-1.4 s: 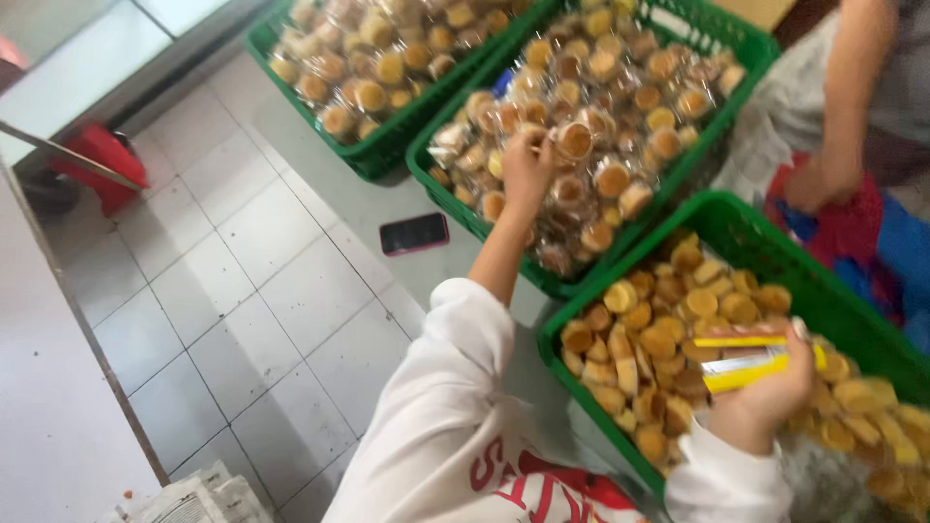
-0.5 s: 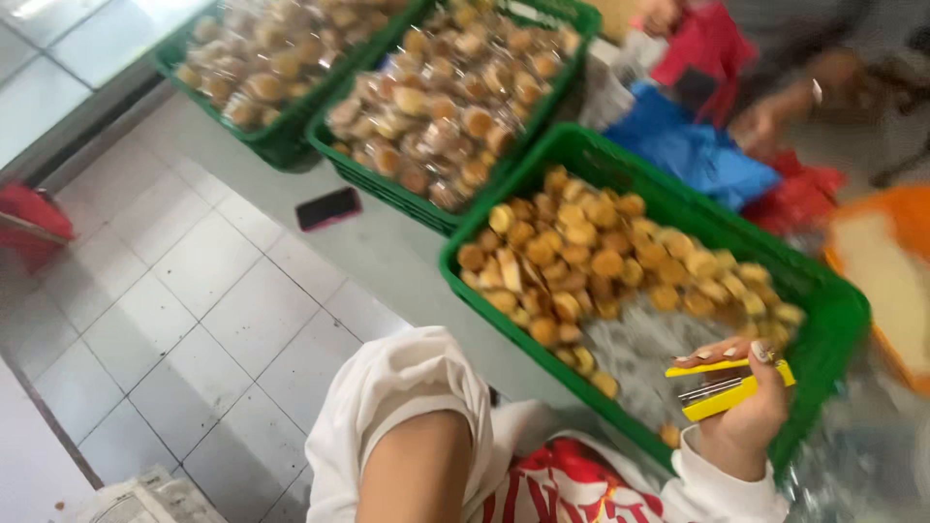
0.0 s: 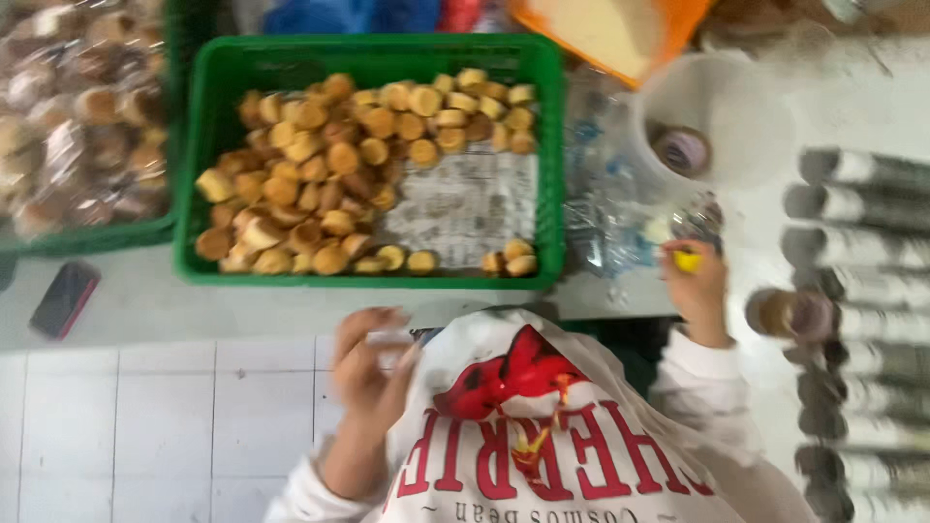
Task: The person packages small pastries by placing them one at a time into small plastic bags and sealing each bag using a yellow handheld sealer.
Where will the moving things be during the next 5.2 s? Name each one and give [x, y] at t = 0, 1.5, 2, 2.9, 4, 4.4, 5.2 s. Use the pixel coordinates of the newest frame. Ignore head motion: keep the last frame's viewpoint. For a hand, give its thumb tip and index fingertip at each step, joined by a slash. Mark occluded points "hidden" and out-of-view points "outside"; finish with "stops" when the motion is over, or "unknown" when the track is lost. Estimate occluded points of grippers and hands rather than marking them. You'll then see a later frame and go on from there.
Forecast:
yellow stapler: [687, 261] [600, 221] [597, 231] [584, 229] [640, 227] [676, 235] [699, 252]
small clear plastic container: hidden [571, 227] [577, 219] [575, 216] [613, 221] [627, 232] [662, 219]
left hand: [413, 367]/[404, 359] [508, 304]/[504, 300] [509, 292]/[505, 290] [511, 272]/[509, 267] [607, 232]/[601, 215] [622, 229]/[617, 229] [592, 212]/[586, 197]
right hand: [660, 251]/[664, 246] [582, 215]/[600, 206] [576, 227]/[597, 219] [576, 234]/[594, 207] [620, 213]/[636, 201] [651, 216]/[660, 198] [647, 236]/[713, 201]

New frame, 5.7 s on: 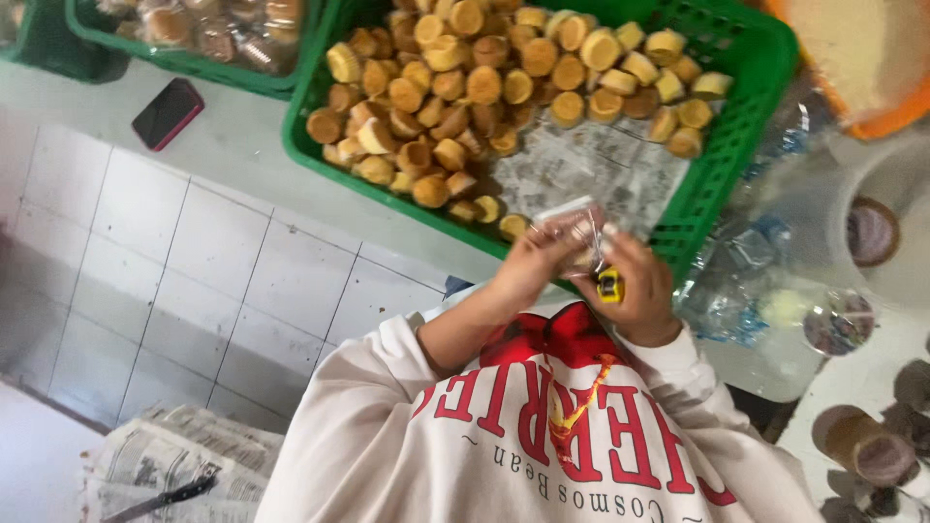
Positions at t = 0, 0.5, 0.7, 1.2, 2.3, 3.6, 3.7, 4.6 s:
yellow stapler: [609, 285] [573, 215] [578, 215] [529, 175] [468, 195] [465, 131] [441, 119] [510, 131]
small clear plastic container: [570, 232] [412, 124] [412, 118] [459, 107] [457, 110] [408, 158] [386, 157] [185, 8]
small round golden pastry: [513, 227] [513, 227] [513, 227] [533, 139] [477, 126] [442, 178] [425, 176] [235, 20]
left hand: [582, 231]/[590, 217] [385, 134]/[425, 110] [350, 104]/[426, 102] [408, 80]/[470, 91] [469, 130]/[447, 73] [433, 177]/[402, 139] [414, 170]/[375, 137] outside
right hand: [569, 269]/[605, 242] [527, 234]/[504, 231] [527, 231]/[505, 229] [489, 158]/[546, 133] [464, 145]/[486, 129] [511, 58]/[492, 88] [461, 36]/[459, 67] [518, 67]/[520, 66]

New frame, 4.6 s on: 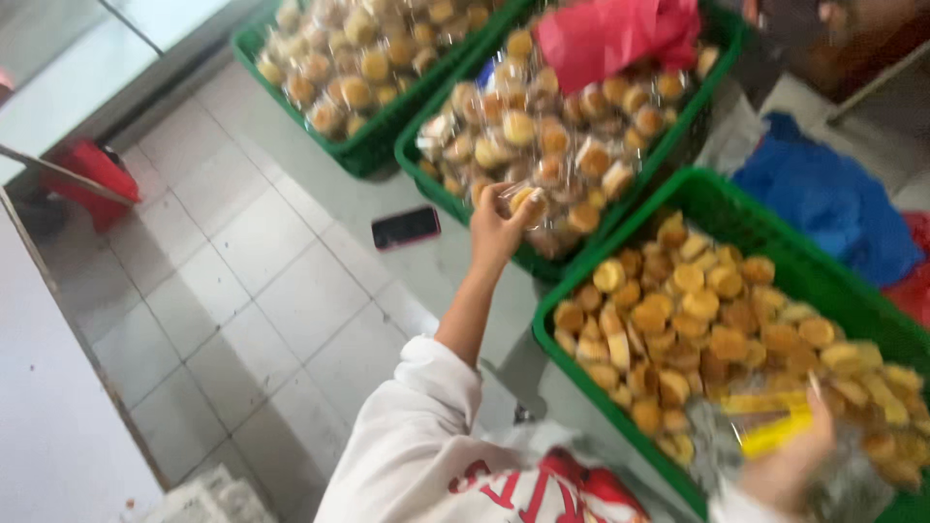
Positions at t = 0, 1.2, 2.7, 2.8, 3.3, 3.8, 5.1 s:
yellow stapler: [770, 418] outside outside outside outside [738, 496] [734, 456]
small clear plastic container: hidden outside outside outside outside [690, 406] [706, 371]
small round golden pastry: hidden hidden [666, 442] [666, 442] [666, 442] [666, 442] [722, 408]
left hand: [533, 198]/[513, 186] outside outside outside outside [663, 394]/[684, 381] [657, 345]/[705, 356]
right hand: [807, 377]/[796, 368] outside outside outside outside [728, 506]/[733, 478] [700, 423]/[748, 426]

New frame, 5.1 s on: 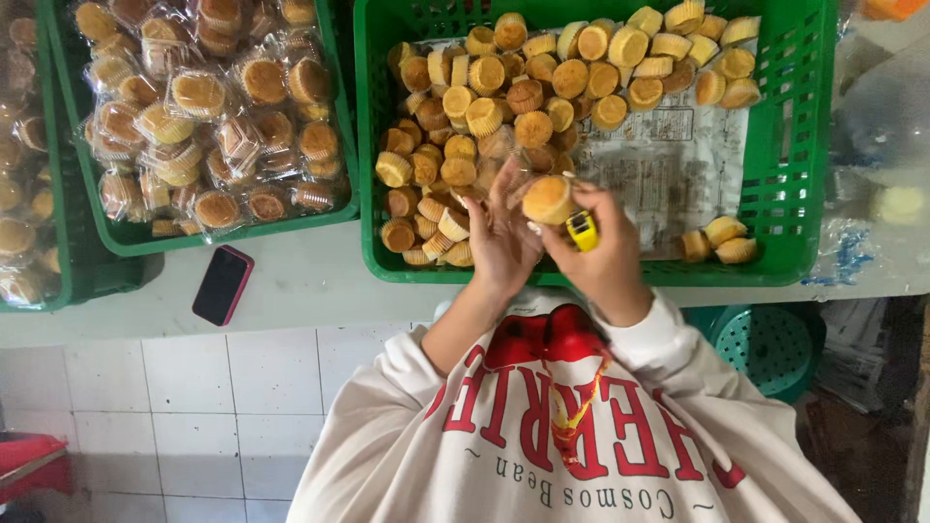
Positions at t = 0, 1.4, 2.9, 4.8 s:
yellow stapler: [583, 230] [658, 231] [365, 168] [691, 150]
small clear plastic container: [511, 182] [572, 254] [335, 254] hidden
small round golden pastry: [548, 199] [569, 257] [358, 250] hidden
left hand: [463, 196]/[512, 162] [587, 255]/[568, 239] [372, 241]/[341, 243] [385, 105]/[332, 66]
right hand: [542, 227]/[574, 196] [712, 181]/[657, 206] [325, 106]/[358, 165] [666, 171]/[667, 151]

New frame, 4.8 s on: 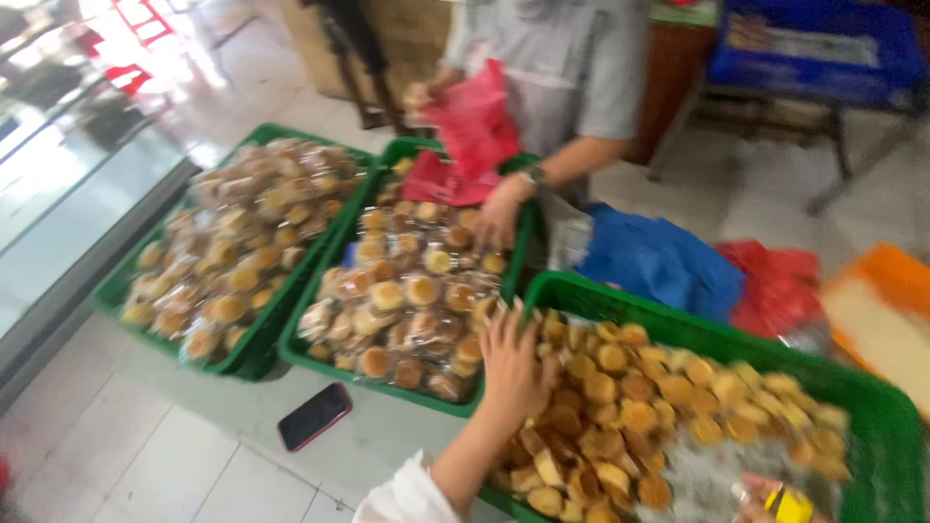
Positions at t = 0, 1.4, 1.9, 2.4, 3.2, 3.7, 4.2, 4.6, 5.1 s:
yellow stapler: [789, 504] outside outside outside outside outside outside outside outside
small clear plastic container: hidden outside outside outside outside outside outside outside [779, 509]
left hand: [558, 357]/[535, 320] outside outside outside outside outside outside outside [770, 517]/[757, 507]
right hand: [760, 512]/[762, 492] outside outside outside outside outside outside outside outside

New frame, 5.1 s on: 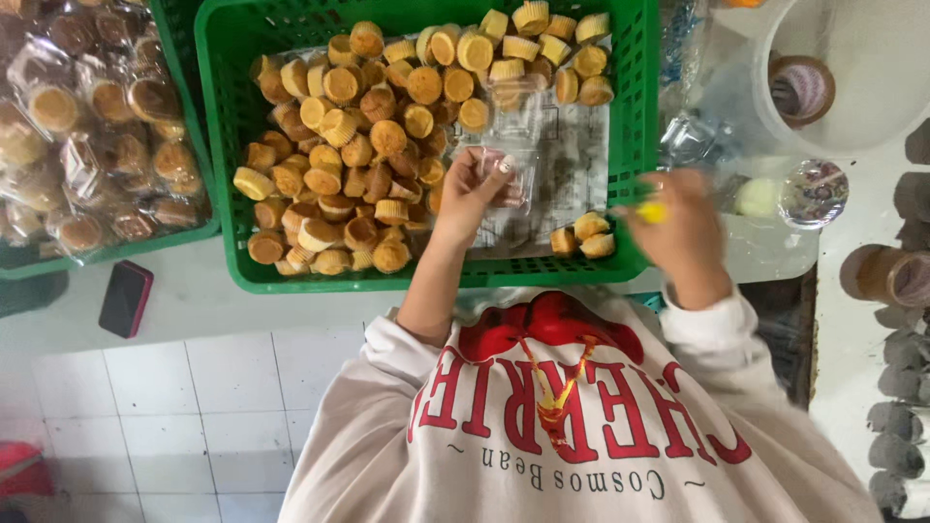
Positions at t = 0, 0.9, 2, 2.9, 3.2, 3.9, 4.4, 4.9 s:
yellow stapler: [650, 212] [513, 209] [498, 250] [488, 273] [503, 254] [475, 271] [502, 249] [424, 245]
small clear plastic container: [509, 153] [479, 208] [429, 251] [422, 289] [392, 289] [398, 287] [392, 273] [352, 263]
small round browned pastry: hidden [497, 214] [430, 253] [427, 289] [395, 288] [403, 292] [398, 278] [359, 269]
left hand: [502, 165]/[495, 162] [427, 190]/[465, 167] [450, 270]/[429, 218] [454, 291]/[421, 254] [424, 293]/[389, 264] [380, 280]/[376, 271] [376, 269]/[381, 264] [360, 271]/[362, 275]
right hand: [622, 216]/[643, 187] [510, 237]/[499, 200] [450, 243]/[457, 226] [531, 233]/[489, 245] [481, 220]/[479, 223] [420, 258]/[429, 259] [489, 213]/[486, 221] [427, 202]/[424, 227]

